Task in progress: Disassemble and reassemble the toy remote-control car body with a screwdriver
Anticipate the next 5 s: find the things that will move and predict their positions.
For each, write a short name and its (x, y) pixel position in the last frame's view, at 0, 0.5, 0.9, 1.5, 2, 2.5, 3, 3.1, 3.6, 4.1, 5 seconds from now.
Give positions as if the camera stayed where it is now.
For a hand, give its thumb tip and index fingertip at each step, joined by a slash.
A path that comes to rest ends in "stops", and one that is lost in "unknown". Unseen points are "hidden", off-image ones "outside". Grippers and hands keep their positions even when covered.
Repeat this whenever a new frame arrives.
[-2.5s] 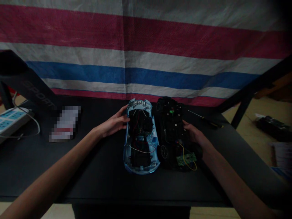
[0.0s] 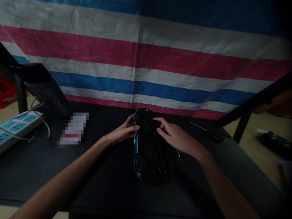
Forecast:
black-handled screwdriver: (176, 148) (176, 148) (176, 148) (176, 148) (176, 148) (176, 148) (176, 148) (176, 148) (176, 148) (176, 148) (174, 141)
right hand: (157, 129)/(152, 120) (161, 130)/(159, 122) (168, 144)/(169, 145) (169, 145)/(168, 145) (166, 141)/(166, 141) (160, 137)/(160, 137) (161, 137)/(161, 137) (162, 137)/(162, 137) (160, 136)/(160, 137) (161, 134)/(164, 135) (168, 137)/(166, 131)

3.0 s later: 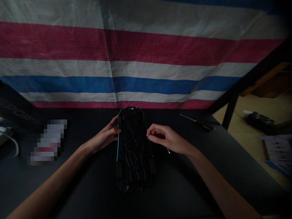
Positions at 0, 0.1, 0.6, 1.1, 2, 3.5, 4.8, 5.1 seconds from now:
black-handled screwdriver: (167, 147) (167, 147) (167, 147) (167, 147) (163, 139) (163, 131) stops
right hand: (147, 139)/(148, 138) (147, 139)/(148, 138) (145, 138)/(146, 138) (145, 137)/(150, 136) (157, 135)/(155, 129) (161, 130)/(158, 124) stops

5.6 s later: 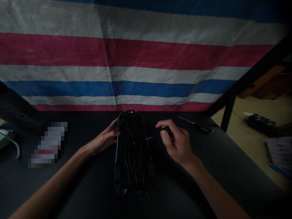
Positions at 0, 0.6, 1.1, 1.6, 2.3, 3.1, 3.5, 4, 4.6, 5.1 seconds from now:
black-handled screwdriver: (160, 134) (160, 135) (160, 135) (158, 132) (180, 140) (177, 137) (179, 139) (181, 140) (132, 135) (132, 134)
right hand: (159, 131)/(156, 130) (160, 132)/(153, 130) (159, 133)/(154, 129) (157, 124)/(152, 129) (170, 142)/(170, 142) (171, 138)/(169, 139) (171, 139)/(171, 139) (171, 139)/(169, 141) (122, 143)/(119, 143) (119, 144)/(118, 143)

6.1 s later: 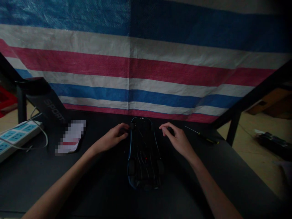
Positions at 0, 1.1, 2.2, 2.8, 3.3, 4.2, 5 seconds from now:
black-handled screwdriver: (171, 131) (168, 133) (168, 134) (171, 130) (171, 128) (139, 130) (137, 134)
left hand: (129, 135)/(131, 129) (125, 152)/(125, 156) (134, 139)/(131, 143) (132, 132)/(129, 128) (136, 134)/(134, 130) stops
right hand: (163, 128)/(159, 129) (160, 130)/(157, 132) (160, 131)/(157, 133) (166, 127)/(164, 126) (176, 121)/(171, 125) (131, 132)/(132, 134) (131, 133)/(130, 133)

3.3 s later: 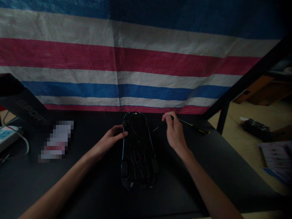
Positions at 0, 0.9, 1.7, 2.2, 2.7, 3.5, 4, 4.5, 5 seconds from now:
black-handled screwdriver: (164, 123) (129, 128) (128, 132) stops
right hand: (168, 115)/(163, 120) (121, 131)/(122, 134) (121, 132)/(120, 132) (120, 133)/(121, 133) (121, 133)/(118, 132) (119, 134)/(120, 132) (118, 136)/(119, 130) (121, 135)/(118, 134) (118, 133)/(116, 133)

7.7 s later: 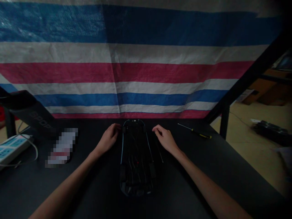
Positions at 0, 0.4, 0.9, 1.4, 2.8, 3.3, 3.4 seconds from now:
left hand: (119, 130)/(122, 127) (122, 136)/(125, 134) stops

